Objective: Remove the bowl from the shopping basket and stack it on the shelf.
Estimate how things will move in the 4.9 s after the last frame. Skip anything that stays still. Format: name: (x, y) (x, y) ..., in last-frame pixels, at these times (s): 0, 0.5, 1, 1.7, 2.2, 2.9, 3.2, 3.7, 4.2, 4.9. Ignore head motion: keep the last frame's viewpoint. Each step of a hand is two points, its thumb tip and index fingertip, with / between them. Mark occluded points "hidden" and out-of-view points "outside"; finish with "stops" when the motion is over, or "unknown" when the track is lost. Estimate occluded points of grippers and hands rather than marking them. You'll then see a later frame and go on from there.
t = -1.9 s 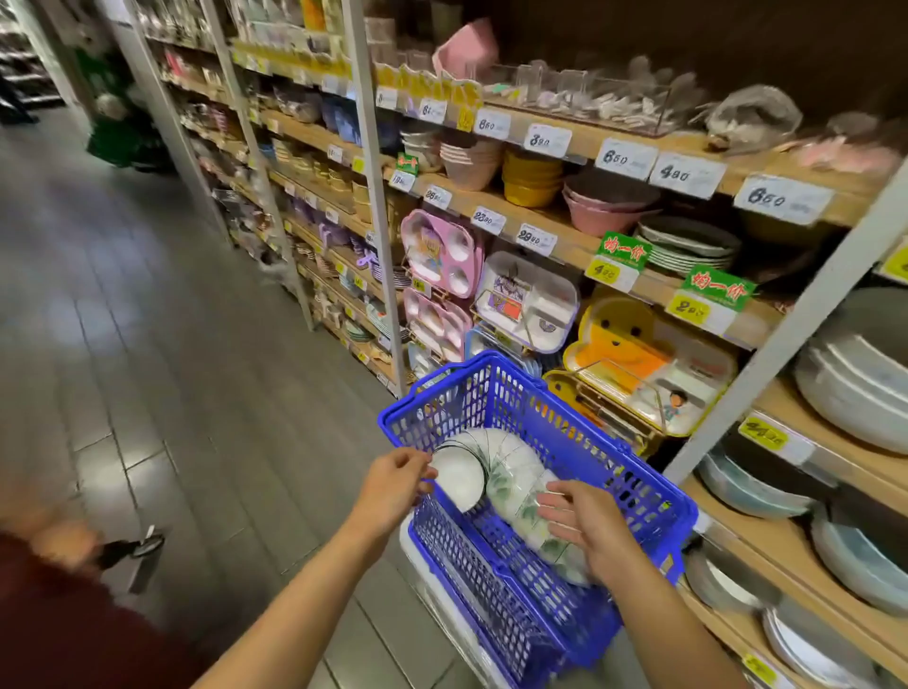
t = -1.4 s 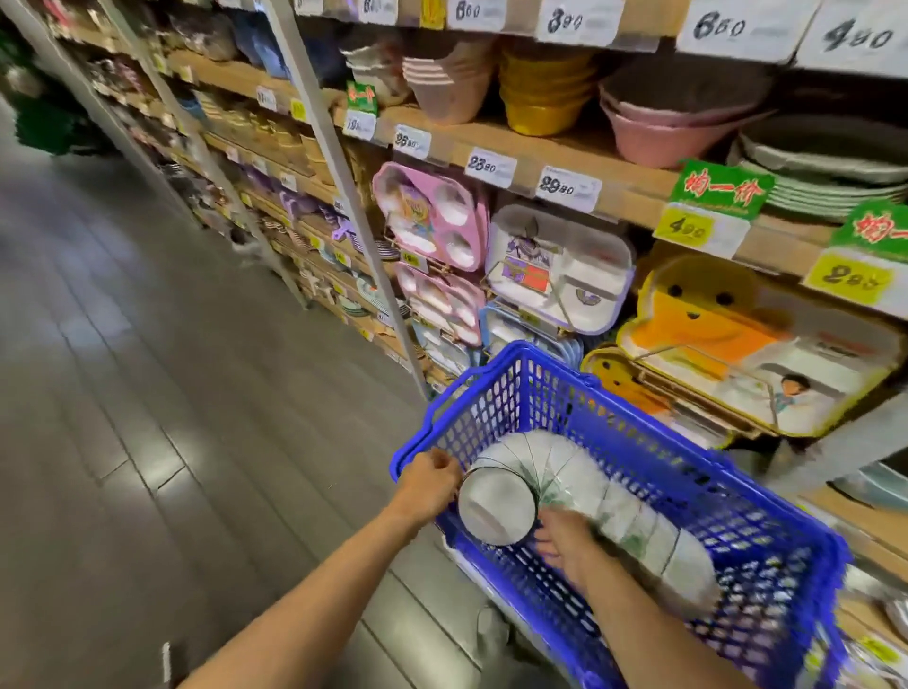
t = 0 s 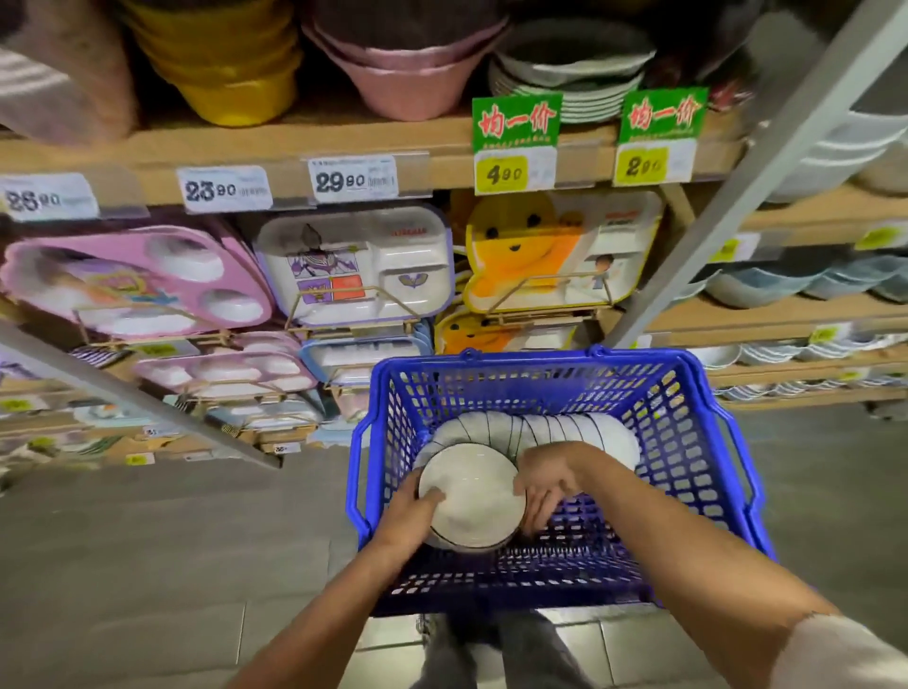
white bowl with green lotus pattern: (471, 496) (516, 363) (809, 333) outside outside outside outside outside outside outside
left hand: (439, 494)/(437, 472) (458, 341)/(482, 305) (721, 231)/(787, 243) outside outside outside outside outside outside outside
right hand: (518, 497)/(521, 517) (582, 357)/(553, 365) outside/(898, 265) outside outside outside outside outside outside outside

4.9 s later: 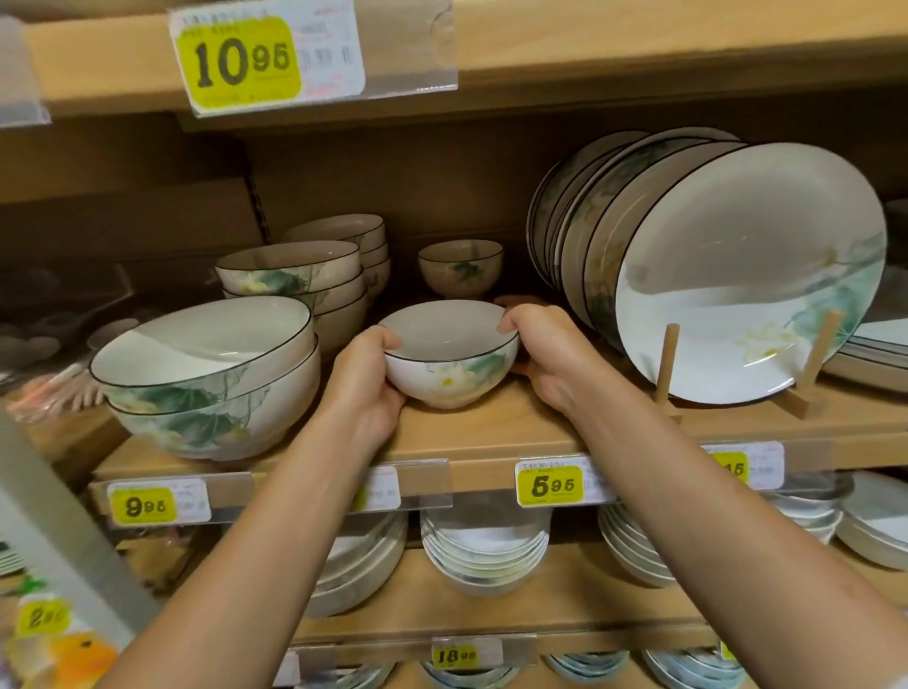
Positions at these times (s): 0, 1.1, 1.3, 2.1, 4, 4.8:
white bowl with green lotus pattern: (448, 352) (452, 218) (456, 213) (451, 226) (456, 241) (456, 241)
left hand: (398, 350)/(405, 329) (406, 196)/(427, 199) (412, 196)/(431, 197) (416, 211)/(410, 218) (399, 202)/(423, 198) outside
right hand: (501, 334)/(491, 311) (490, 184)/(495, 195) (487, 191)/(506, 194) (477, 205)/(505, 209) (491, 166)/(486, 181) outside

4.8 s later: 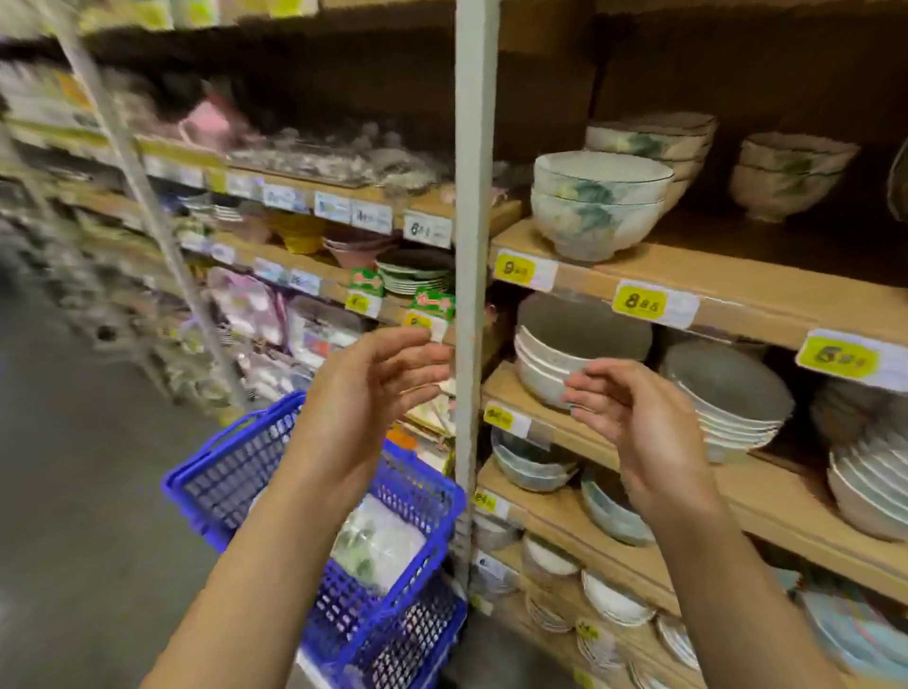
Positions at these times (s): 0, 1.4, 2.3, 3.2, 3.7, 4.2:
white bowl with green lotus pattern: hidden (247, 485) (275, 523) (267, 426) (294, 338) (362, 357)
left hand: (406, 340)/(432, 336) (239, 459)/(235, 470) (267, 505)/(268, 484) (242, 411)/(278, 398) (278, 329)/(303, 317) (352, 325)/(364, 316)
right hand: (605, 368)/(583, 368) (298, 499)/(286, 506) (290, 551)/(292, 559) (290, 452)/(280, 473) (335, 325)/(349, 318) (438, 351)/(436, 341)

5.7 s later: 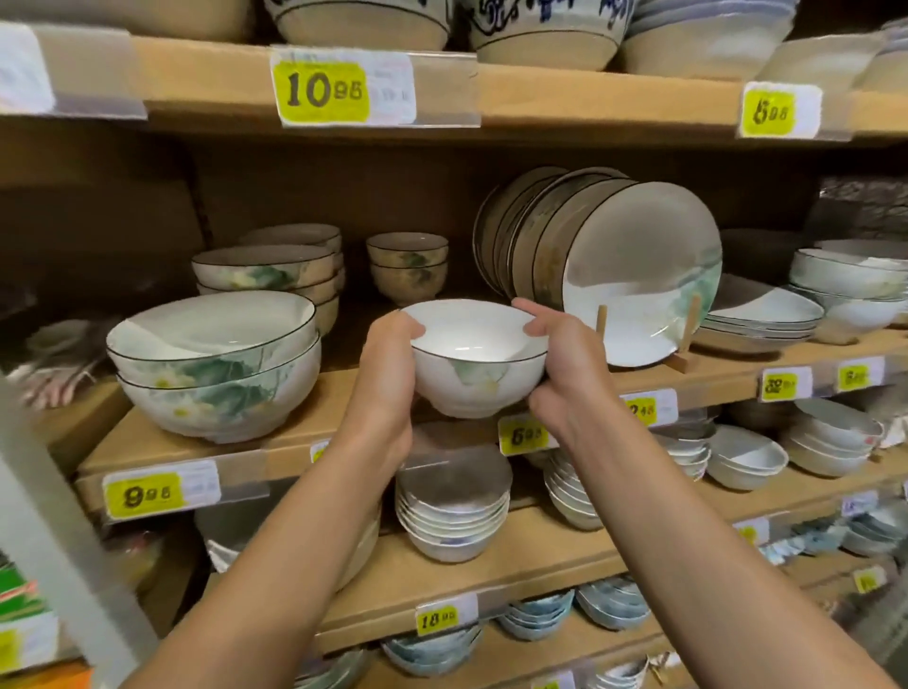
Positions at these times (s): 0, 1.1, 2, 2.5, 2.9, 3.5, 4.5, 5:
white bowl with green lotus pattern: (475, 355) (449, 339) (439, 338) (437, 339) (440, 336) (429, 304) (404, 212) (410, 231)
left hand: (418, 330)/(424, 317) (422, 344)/(382, 321) (402, 335)/(372, 323) (388, 348)/(394, 327) (382, 332)/(362, 323) (387, 296)/(397, 292) (367, 198)/(376, 201) (375, 219)/(387, 220)
right hand: (526, 338)/(512, 302) (476, 321)/(472, 303) (474, 324)/(462, 301) (472, 324)/(456, 305) (473, 309)/(452, 307) (488, 282)/(474, 281) (440, 188)/(432, 190) (442, 209)/(441, 221)

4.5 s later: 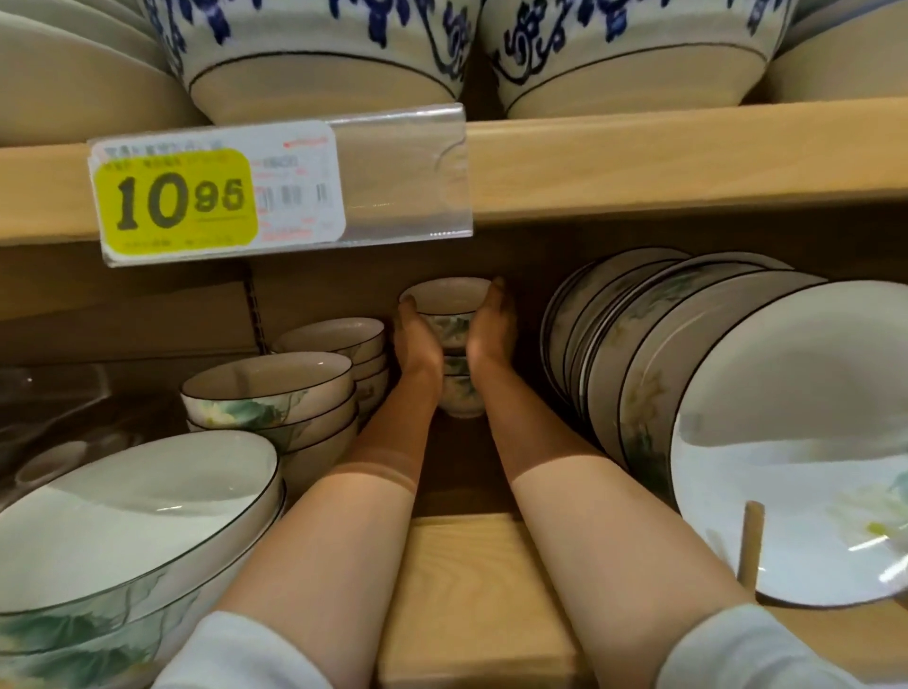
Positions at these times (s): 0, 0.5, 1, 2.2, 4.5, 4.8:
white bowl with green lotus pattern: (451, 311) (460, 331) (463, 331) stops
left hand: (410, 295)/(425, 295) (421, 317)/(439, 315) (418, 316)/(429, 318) outside outside outside
right hand: (499, 279)/(494, 279) (504, 303)/(507, 313) (501, 299)/(517, 308) outside outside outside

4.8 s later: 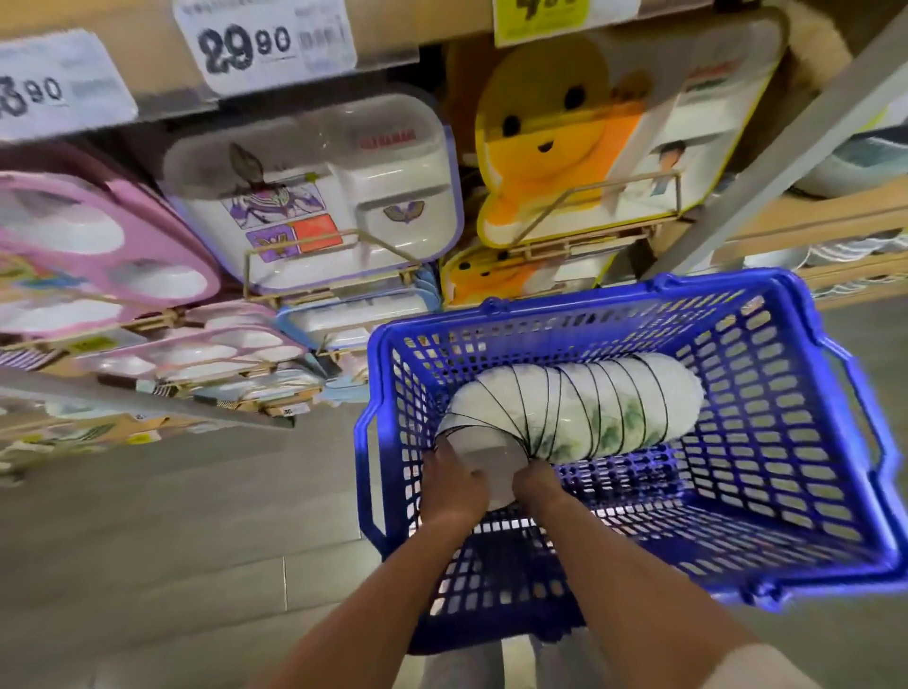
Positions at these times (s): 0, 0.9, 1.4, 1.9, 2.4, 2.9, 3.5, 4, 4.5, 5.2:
white bowl with green lotus pattern: (484, 465) (556, 434) hidden hidden hidden hidden hidden hidden hidden hidden
left hand: (471, 472)/(441, 437) (498, 410)/(491, 331) (633, 177)/outside unknown
right hand: (520, 481)/(520, 481) (606, 434)/(612, 476) outside unknown

